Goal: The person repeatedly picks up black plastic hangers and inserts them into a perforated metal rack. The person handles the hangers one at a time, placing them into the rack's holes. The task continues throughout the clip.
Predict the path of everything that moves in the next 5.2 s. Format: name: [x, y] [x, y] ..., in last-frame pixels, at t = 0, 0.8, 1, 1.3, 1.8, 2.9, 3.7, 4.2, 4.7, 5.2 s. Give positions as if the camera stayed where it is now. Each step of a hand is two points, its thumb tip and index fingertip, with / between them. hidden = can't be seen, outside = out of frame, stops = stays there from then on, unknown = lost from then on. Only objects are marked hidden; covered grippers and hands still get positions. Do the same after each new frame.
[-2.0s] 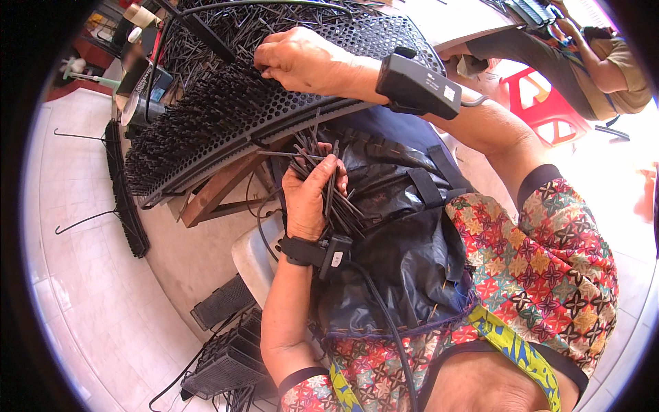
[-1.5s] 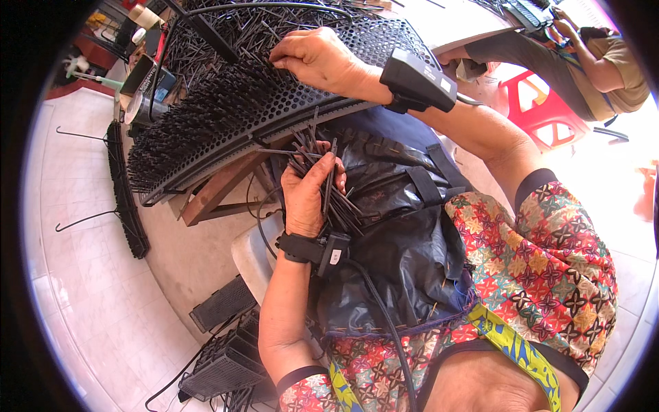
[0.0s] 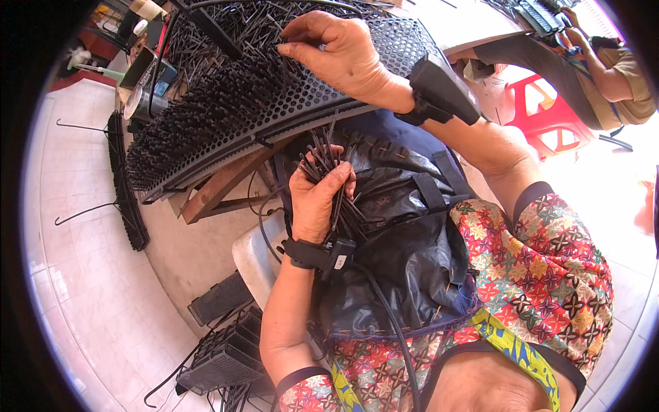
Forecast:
thin black plastic stick: hidden [312, 137] [311, 116] [301, 66] hidden hidden hidden hidden hidden hidden
thin black plastic stick: hidden hidden hidden hidden hidden [305, 139] [304, 115] hidden hidden hidden
thin black plastic stick: hidden hidden hidden hidden hidden hidden hidden [318, 143] [325, 132] [277, 74]
left hand: [345, 166]/[340, 149] [330, 165]/[325, 151] [331, 165]/[327, 152] [331, 164]/[327, 151] [333, 164]/[328, 151] [335, 163]/[330, 149] stops
right hand: [281, 52]/[284, 36] [308, 113]/[315, 98] [314, 88]/[315, 86] [304, 49]/[310, 42] [279, 84]/[276, 75] [263, 74]/[261, 63] [292, 76]/[292, 73] [275, 94]/[275, 83] [315, 106]/[313, 100] [281, 71]/[280, 61]

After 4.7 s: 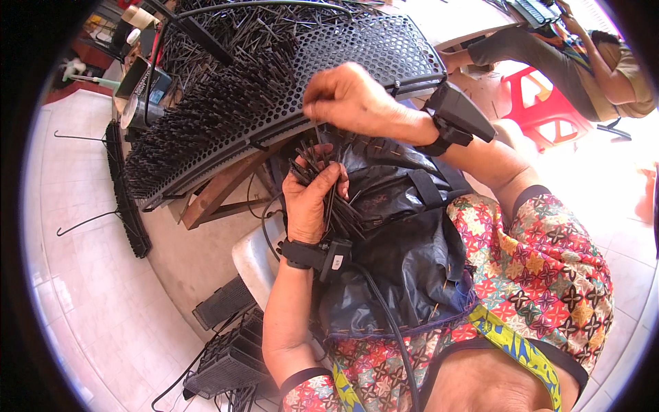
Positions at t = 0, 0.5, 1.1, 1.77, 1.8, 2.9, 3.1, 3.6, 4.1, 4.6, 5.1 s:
bundle of thin black plastic sticks: [327, 188] [328, 188] [326, 190] [324, 189] [324, 190] [304, 184] [303, 180] [307, 180] [311, 182] [312, 181] [312, 169]
thin black plastic stick: [318, 134] [268, 79] hidden hidden hidden hidden hidden hidden hidden hidden hidden
thin black plastic stick: hidden hidden [312, 159] [294, 72] [292, 75] hidden hidden hidden hidden hidden hidden
left hand: [334, 166]/[329, 150] [334, 164]/[328, 149] [338, 167]/[334, 158] [328, 165]/[328, 155] [327, 165]/[327, 155] [285, 155]/[283, 150] [293, 151]/[285, 144] [317, 161]/[291, 144] [309, 157]/[295, 148] [305, 158]/[305, 153] [302, 153]/[307, 144]
right hand: [308, 109]/[305, 102] [271, 76]/[270, 65] [311, 147]/[317, 144] [293, 57]/[300, 52] [291, 61]/[297, 54] [318, 203]/[314, 195] [324, 209]/[316, 193] [326, 195]/[315, 180] [324, 195]/[315, 171] [325, 202]/[315, 172] [339, 193]/[335, 176]

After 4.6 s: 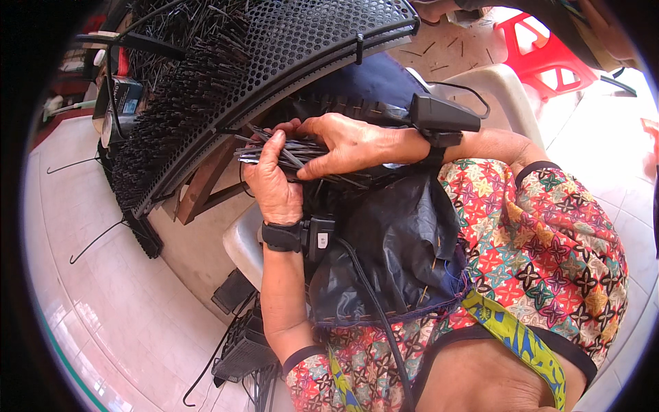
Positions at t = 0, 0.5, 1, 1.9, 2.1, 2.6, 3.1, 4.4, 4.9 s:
bundle of thin black plastic sticks: [290, 157] [289, 144] [281, 143] [270, 177] [279, 173] [280, 164] [276, 174] [223, 224] [226, 235]
small bunch of black plastic sticks: hidden hidden hidden [341, 113] [323, 109] [278, 137] hidden hidden hidden
left hand: [280, 134]/[279, 128] [274, 129]/[280, 118] [280, 122]/[288, 114] [240, 151]/[248, 160] [258, 148]/[264, 150] [256, 144]/[272, 132] [258, 145]/[260, 144] [179, 206]/[184, 208] [180, 216]/[184, 212]
right hand: [306, 178]/[294, 146] [323, 164]/[316, 147] [326, 159]/[308, 142] [343, 122]/[343, 121] [326, 118]/[329, 117] [299, 152]/[306, 142] [314, 132]/[319, 138] [275, 189]/[270, 181] [258, 144]/[264, 160]

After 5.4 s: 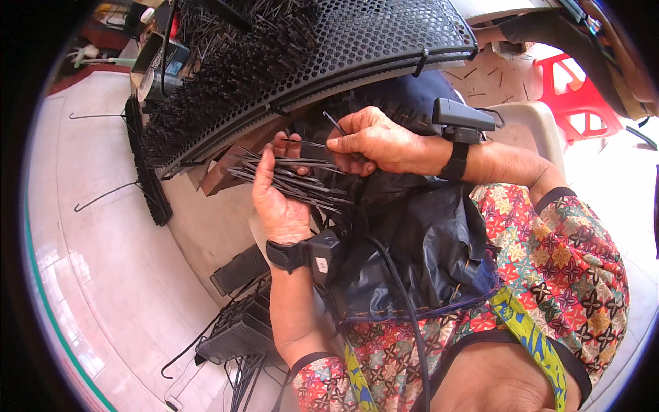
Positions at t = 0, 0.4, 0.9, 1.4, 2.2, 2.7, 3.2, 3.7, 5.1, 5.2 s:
bundle of thin black plastic sticks: [290, 179] [313, 169] [338, 164] [314, 144] [317, 154] [318, 153] [307, 158] [308, 153] [341, 145] [344, 143]
thin black plastic stick: [336, 125] [339, 152] [366, 89] [353, 50] hidden hidden hidden hidden hidden hidden
thin black plastic stick: hidden hidden hidden hidden hidden [332, 136] [288, 53] hidden hidden hidden
left hand: [265, 153]/[274, 140] [319, 147]/[315, 142] [357, 152]/[356, 144] [334, 133]/[337, 134] [333, 140]/[336, 137] [338, 139]/[337, 133] [310, 138]/[313, 134] [322, 139]/[321, 132] [361, 140]/[359, 133] [363, 141]/[361, 134]
right hand: [328, 146]/[333, 156] [344, 161]/[358, 165] [359, 104]/[375, 104] [344, 46]/[350, 13] [304, 58]/[303, 40] [334, 129]/[337, 130] [281, 41]/[293, 38] [262, 75]/[264, 63] [305, 22]/[308, 18] [297, 29]/[302, 24]

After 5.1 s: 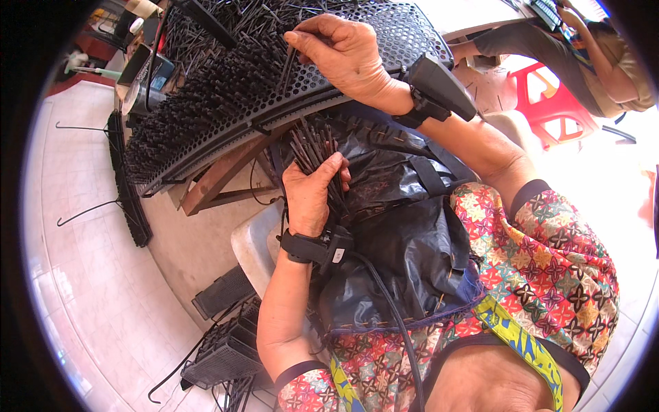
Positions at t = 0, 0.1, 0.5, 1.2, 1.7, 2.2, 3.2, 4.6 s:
bundle of thin black plastic sticks: [320, 163] [323, 161] [305, 169] [271, 179] [254, 183] [263, 180] [312, 158] [319, 156]
left hand: [340, 158]/[338, 150] [342, 158]/[340, 152] [323, 156]/[321, 156] [271, 155]/[272, 156] [245, 158]/[250, 157] [264, 162]/[263, 152] [322, 142]/[323, 135] [339, 150]/[338, 142]
right hand: [288, 41]/[291, 37] [281, 47]/[286, 42] [261, 82]/[271, 72] [247, 91]/[247, 81] [312, 146]/[304, 135] [307, 129]/[302, 120] [353, 132]/[346, 118] [310, 100]/[310, 93]

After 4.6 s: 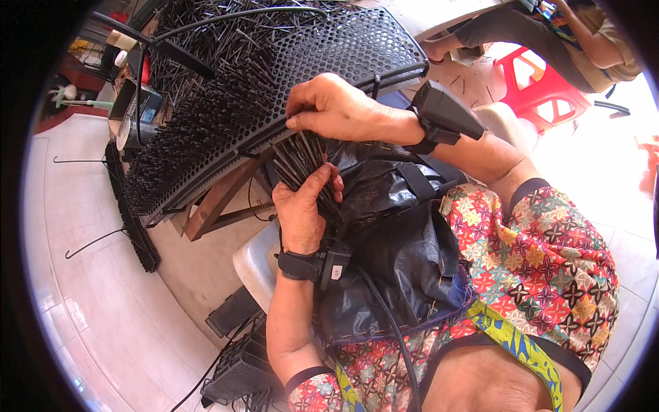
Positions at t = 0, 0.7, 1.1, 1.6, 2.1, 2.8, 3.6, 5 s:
bundle of thin black plastic sticks: [307, 175] [304, 175] [308, 174] [305, 176] [299, 178] [298, 181] [298, 182] [252, 182]
thin black plastic stick: hidden [290, 131] [297, 133] [291, 81] hidden hidden hidden hidden
left hand: [324, 168]/[323, 159] [321, 168]/[320, 158] [327, 169]/[326, 158] [322, 167]/[323, 158] [310, 166]/[309, 158] [304, 164]/[304, 157] [303, 162]/[302, 157] [241, 158]/[241, 164]
right hand: [290, 123]/[290, 115] [266, 75]/[269, 66] [289, 114]/[286, 105] [283, 50]/[284, 41] [273, 93]/[272, 81] [269, 69]/[269, 55] [287, 136]/[280, 119] [393, 37]/[390, 42]

